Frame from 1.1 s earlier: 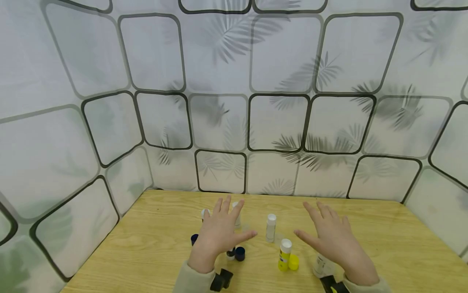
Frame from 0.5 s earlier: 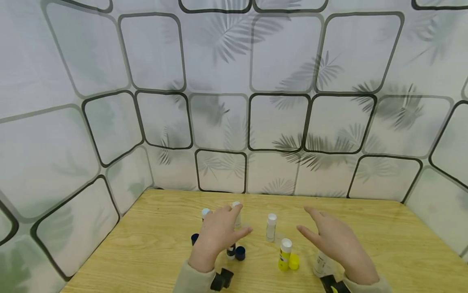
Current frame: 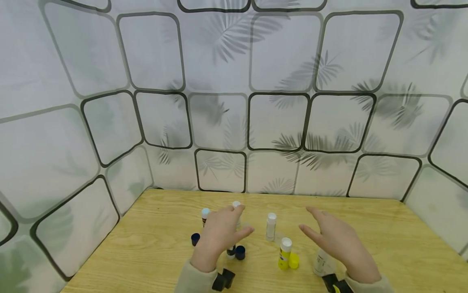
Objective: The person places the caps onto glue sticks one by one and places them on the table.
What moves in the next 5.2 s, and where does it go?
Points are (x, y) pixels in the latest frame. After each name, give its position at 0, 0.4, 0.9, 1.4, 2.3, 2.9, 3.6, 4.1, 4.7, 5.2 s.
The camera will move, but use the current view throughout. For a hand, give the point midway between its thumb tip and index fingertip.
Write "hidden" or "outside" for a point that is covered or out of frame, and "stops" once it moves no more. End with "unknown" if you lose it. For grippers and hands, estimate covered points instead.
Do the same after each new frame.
white glue stick: (320, 261) (320, 261) (320, 261) (320, 261) (320, 261) (320, 261) (324, 257) (324, 242) (290, 223) (271, 221)
left hand: (250, 218) (253, 219) (264, 221) (299, 222) (329, 233) (328, 253) (327, 261) (327, 246) (290, 225) (269, 225)
right hand: (301, 216) (315, 220) (336, 226) (334, 227) (334, 227) (334, 227) (334, 227) (335, 228) (333, 229) (330, 228)

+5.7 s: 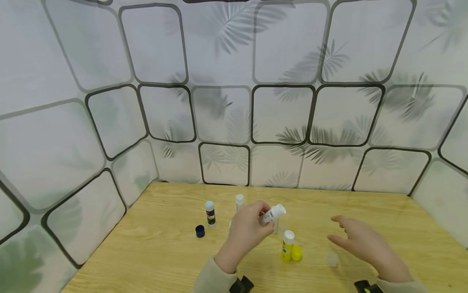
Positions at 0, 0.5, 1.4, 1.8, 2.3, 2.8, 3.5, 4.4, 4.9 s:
translucent glue stick cap: (332, 259) (332, 259) hidden hidden (327, 255) (322, 240) (300, 214) (293, 216) (295, 218)
right hand: (327, 229) (319, 244) (325, 253) (325, 255) (325, 255) (317, 243) (297, 214) (288, 218) (292, 219)

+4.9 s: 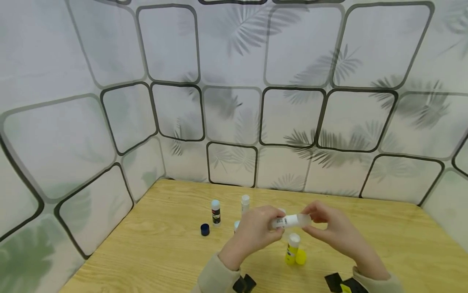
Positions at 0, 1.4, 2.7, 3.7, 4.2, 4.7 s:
white glue stick: (285, 221) (287, 218) (286, 216) (283, 208) (284, 209) (293, 207)
translucent glue stick cap: (304, 220) (300, 217) (299, 214) (293, 198) (294, 199) (305, 196)
left hand: (284, 223) (285, 219) (286, 217) stops
right hand: (300, 220) (300, 217) (300, 212) (288, 198) (288, 199) (299, 197)

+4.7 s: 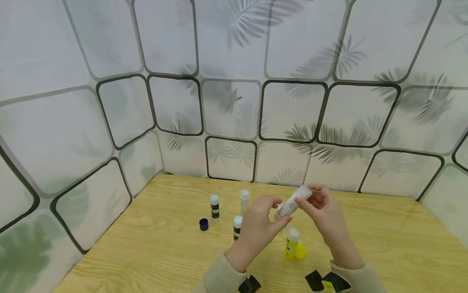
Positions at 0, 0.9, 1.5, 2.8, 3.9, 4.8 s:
white glue stick: (292, 203) (329, 197) (332, 204) (331, 217) hidden (331, 217)
translucent glue stick cap: (305, 192) (342, 187) (340, 193) (337, 206) hidden (336, 207)
left hand: (287, 210) (287, 213) (287, 216) (290, 221) (291, 224) (292, 225)
right hand: (299, 193) (336, 187) (336, 191) (334, 206) unknown

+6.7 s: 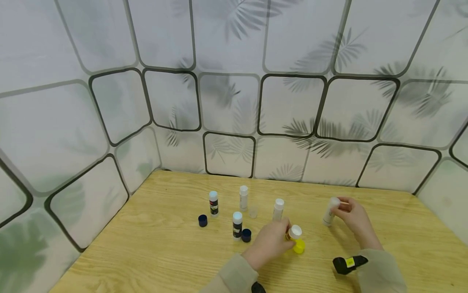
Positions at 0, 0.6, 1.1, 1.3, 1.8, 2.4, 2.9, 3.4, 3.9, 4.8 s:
yellow glue stick: (292, 236) (288, 216) (283, 210) (281, 209) (278, 205) (277, 205) (277, 206) stops
yellow glue stick cap: (299, 247) (299, 247) (299, 247) (299, 247) (299, 247) (299, 247) (298, 244) (299, 243) (301, 233) (310, 213)
left hand: (293, 238) (288, 219) (282, 211) (281, 210) stops
right hand: (333, 202) (335, 199) (336, 192) (327, 194) (304, 218) (293, 238) (294, 244) (296, 244) (296, 235) (302, 213)

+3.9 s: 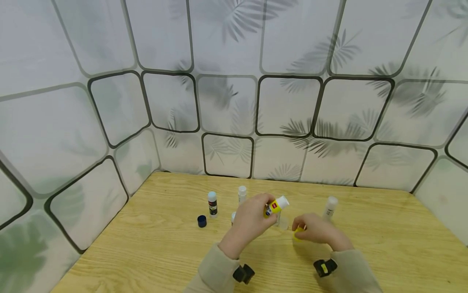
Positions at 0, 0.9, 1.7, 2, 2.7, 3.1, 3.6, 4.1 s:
yellow glue stick cap: (299, 232) (307, 212) (307, 202) (305, 200) (295, 198) (293, 199) stops
right hand: (294, 233) (299, 212) (304, 200) (307, 199) (299, 200) (296, 194) stops

